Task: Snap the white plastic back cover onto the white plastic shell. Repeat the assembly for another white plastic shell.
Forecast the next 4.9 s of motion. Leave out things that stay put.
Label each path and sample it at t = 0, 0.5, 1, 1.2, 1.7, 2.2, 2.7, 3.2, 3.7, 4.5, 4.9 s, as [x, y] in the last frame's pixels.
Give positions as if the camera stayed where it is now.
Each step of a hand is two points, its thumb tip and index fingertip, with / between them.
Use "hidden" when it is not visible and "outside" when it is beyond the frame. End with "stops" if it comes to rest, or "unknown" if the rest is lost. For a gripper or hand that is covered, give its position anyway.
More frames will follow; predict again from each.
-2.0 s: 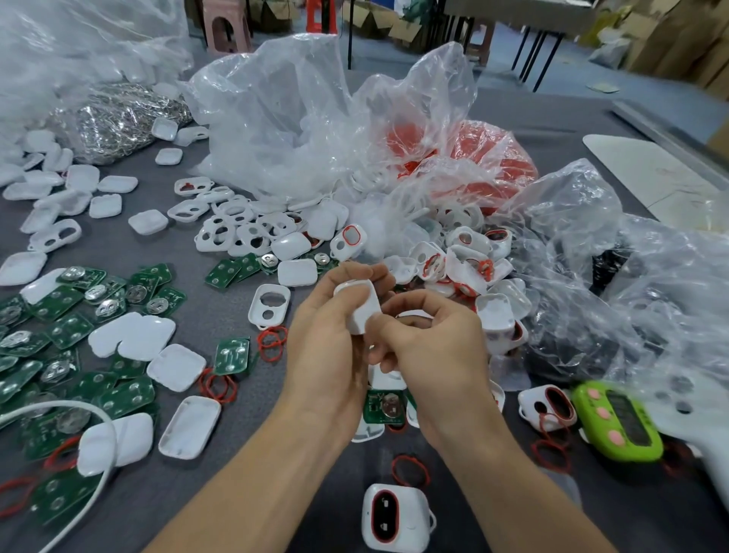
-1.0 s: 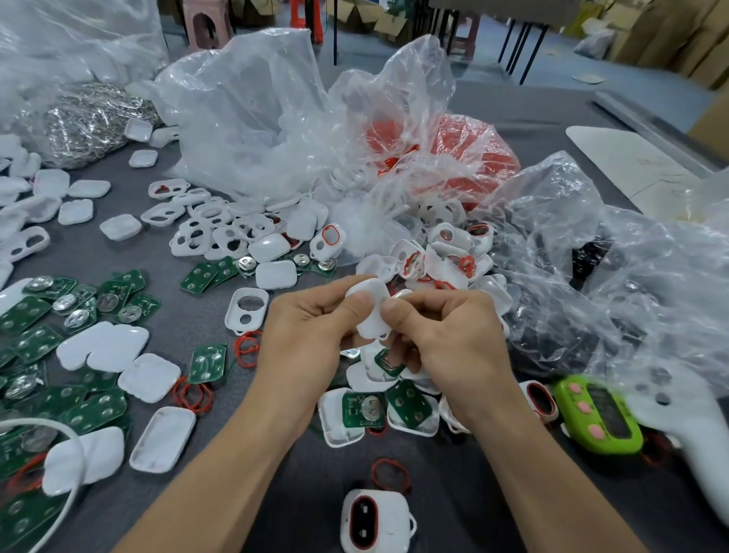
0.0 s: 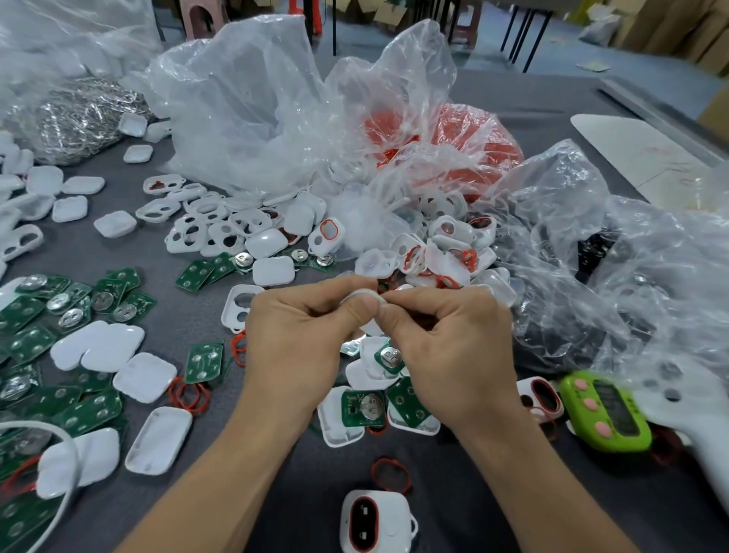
white key fob shell with back cover: [363, 299] [371, 304] [383, 296] [370, 298] [377, 322] [369, 316] [369, 321] outside stops
white plastic shell with cutouts: [239, 307] [239, 307] [239, 307] [239, 307] [239, 307] [239, 307] [239, 307] [239, 307] [239, 307] [259, 312] [256, 315]
left hand: [376, 296]/[372, 279] [372, 315]/[376, 280] [374, 285]/[381, 270] [380, 289]/[376, 264] [360, 327]/[387, 287] [372, 300]/[373, 281] [309, 315]/[338, 280] [301, 377]/[330, 342] [326, 389]/[318, 310] [258, 336]/[270, 310] [225, 343]/[245, 289]
right hand: [374, 300]/[374, 277] [383, 311]/[374, 298] [384, 318]/[374, 297] [383, 298]/[362, 317] [377, 322]/[359, 348] [365, 337]/[354, 347] [367, 340]/[354, 334] [394, 482]/[391, 475] [395, 411]/[377, 370] [327, 322]/[316, 292] [379, 297]/[363, 286]

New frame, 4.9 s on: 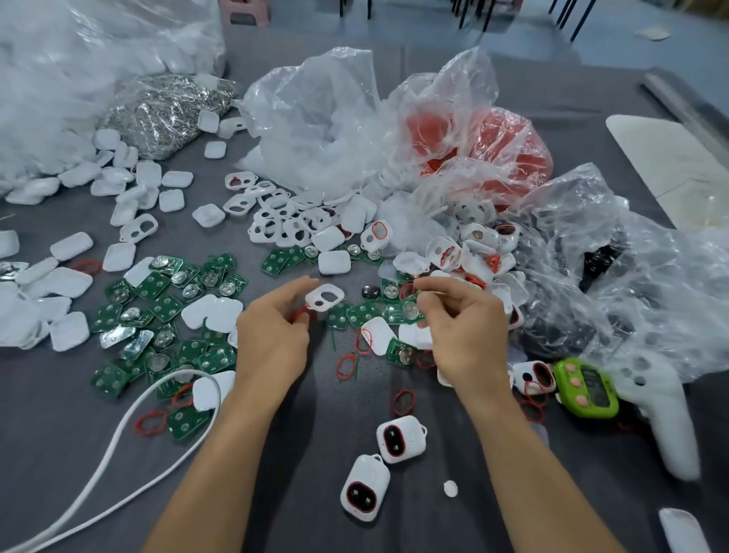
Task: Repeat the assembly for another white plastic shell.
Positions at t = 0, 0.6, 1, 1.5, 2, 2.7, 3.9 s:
white plastic back cover: hidden hidden hidden [389, 324] [408, 318] [416, 310] [376, 309]
left hand: [302, 317]/[322, 279] [300, 293]/[317, 279] [347, 329]/[359, 305] [379, 312]/[397, 298] [416, 342]/[419, 293] [411, 305]/[428, 290] [357, 319]/[390, 291]
right hand: [422, 293]/[412, 284] [376, 330]/[378, 306] [388, 326]/[382, 310] [447, 336]/[421, 325] [416, 323]/[412, 317] [575, 280]/[561, 259] [417, 297]/[411, 290]

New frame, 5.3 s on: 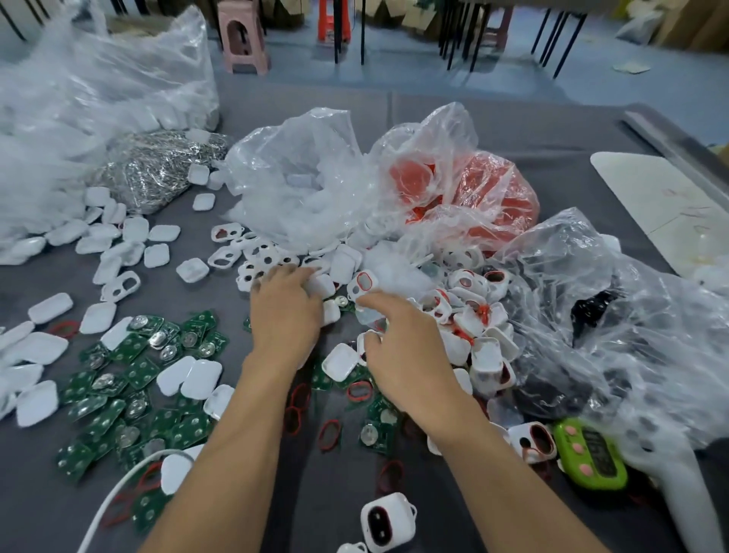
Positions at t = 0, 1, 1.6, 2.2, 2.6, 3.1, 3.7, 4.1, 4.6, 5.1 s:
white plastic shell with cutouts: hidden [306, 307] [411, 416] [345, 401] [392, 418] [383, 418] [390, 416] [398, 412] [405, 416] [409, 424]
left hand: [310, 294]/[312, 272] [305, 311]/[321, 288] [400, 430]/[437, 382] [334, 383]/[350, 387] [382, 398]/[396, 402] [380, 395]/[394, 399] [368, 383]/[415, 399] [385, 396]/[404, 399] [387, 402]/[409, 405] [404, 409]/[412, 388]
right hand: [375, 333]/[354, 296] [430, 351]/[414, 336] [430, 413]/[416, 409] [422, 419]/[414, 426] [425, 403]/[421, 391] [429, 398]/[426, 393] [401, 398]/[397, 405] [416, 400]/[410, 408] [425, 397]/[418, 402] [426, 395]/[420, 409]

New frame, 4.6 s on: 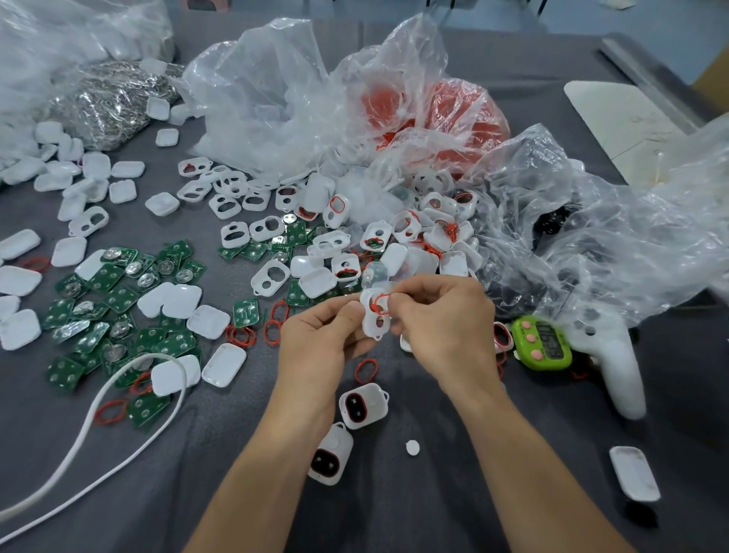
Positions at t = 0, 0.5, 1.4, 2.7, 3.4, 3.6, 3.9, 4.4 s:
white plastic shell with cutouts: [375, 312] [378, 318] [389, 348] [311, 294] [365, 266] [382, 266] [392, 271] [400, 266]
red oval ring: [379, 303] [378, 305] [388, 336] [310, 285] [363, 256] [382, 256] [392, 261] [402, 257]
left hand: [359, 303]/[378, 300] [373, 305]/[380, 285] [393, 340]/[402, 316] [271, 267]/[321, 267] [353, 249]/[378, 246] [370, 246]/[396, 246] [383, 250]/[409, 250] [407, 241]/[414, 241]
right hand: [394, 296]/[386, 298] [394, 295]/[388, 304] [387, 336]/[390, 333] [380, 249]/[360, 240] [578, 231]/[556, 223] [532, 239]/[520, 240] [536, 235]/[517, 232] [450, 250]/[436, 238]

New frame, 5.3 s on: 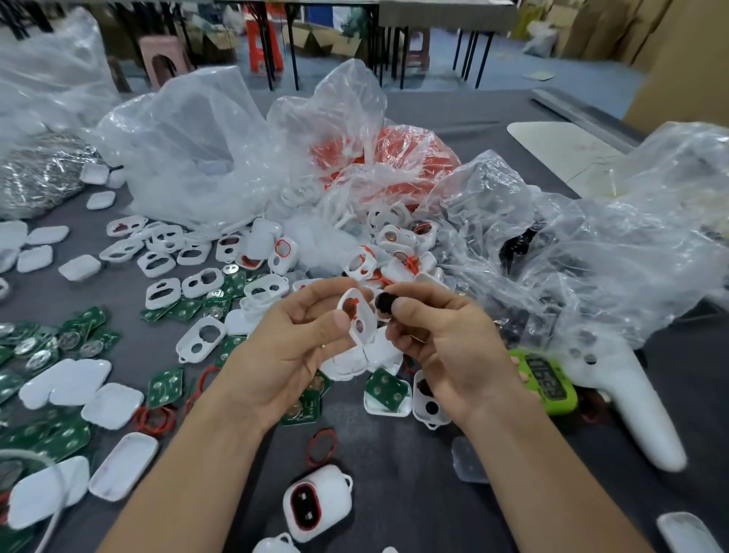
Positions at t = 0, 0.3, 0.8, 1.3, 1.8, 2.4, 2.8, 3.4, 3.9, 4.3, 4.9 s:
white plastic shell with cutouts: [358, 316] [359, 310] [365, 315] [369, 312] [364, 316] [361, 324] [347, 312] [378, 296] [344, 305] [333, 305] [324, 294]
red oval ring: [351, 308] [352, 305] [361, 312] hidden hidden hidden hidden [380, 287] [360, 286] [344, 286] [319, 286]
black oval button insert: [386, 303] [392, 305] [393, 317] [372, 317] [365, 321] [361, 326] [352, 311] [380, 287] [360, 286] [344, 286] [319, 286]
left hand: [356, 320]/[360, 285] [366, 339]/[361, 282] [366, 338]/[369, 290] [369, 335]/[373, 282] [358, 338]/[373, 291] [361, 328]/[382, 323] [348, 309]/[370, 298] [358, 308]/[344, 277] [341, 300]/[338, 273] [332, 301]/[338, 280] [309, 284]/[334, 276]
right hand: [385, 309]/[382, 295] [390, 314]/[375, 290] [388, 305]/[388, 300] [374, 309]/[371, 293] [368, 309]/[377, 301] [364, 326]/[362, 322] [369, 308]/[369, 303] [381, 305]/[377, 289] [356, 319]/[340, 290] [365, 337]/[333, 292] [525, 251]/[510, 245]

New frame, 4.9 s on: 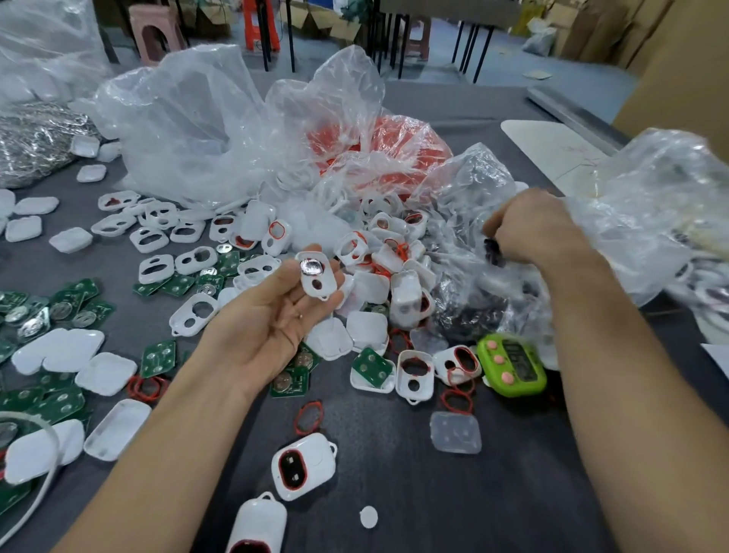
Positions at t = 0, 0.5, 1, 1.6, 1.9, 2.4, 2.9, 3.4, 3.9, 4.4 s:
white plastic shell with cutouts: [317, 275] [324, 281] [329, 286] [327, 283] [323, 281] [309, 272] [277, 261] [266, 258] [203, 245] [159, 238]
red oval ring: [312, 267] [322, 271] [326, 277] [323, 273] [318, 272] [304, 264] [271, 254] [261, 250] [196, 237] [149, 231]
black oval button insert: [312, 267] [322, 271] [326, 277] [323, 273] [318, 272] [304, 264] [271, 254] [261, 250] [196, 237] [149, 231]
black oval button insert: hidden [477, 225] [353, 285] [362, 275] [445, 230] hidden hidden hidden hidden hidden
left hand: [302, 265]/[326, 258] [311, 270]/[335, 261] [314, 273]/[333, 262] [312, 270]/[334, 261] [308, 268]/[334, 260] [294, 262]/[316, 253] [258, 252]/[280, 240] [253, 250]/[276, 238] [187, 237]/[212, 227] [142, 229]/[167, 218]
right hand: [509, 244]/[495, 238] [493, 242]/[483, 246] [347, 290]/[349, 278] [362, 286]/[366, 274] [447, 238]/[448, 230] [411, 301]/[387, 300] [328, 317]/[345, 296] [381, 336]/[366, 325] [278, 295]/[261, 274] [310, 280]/[291, 278]

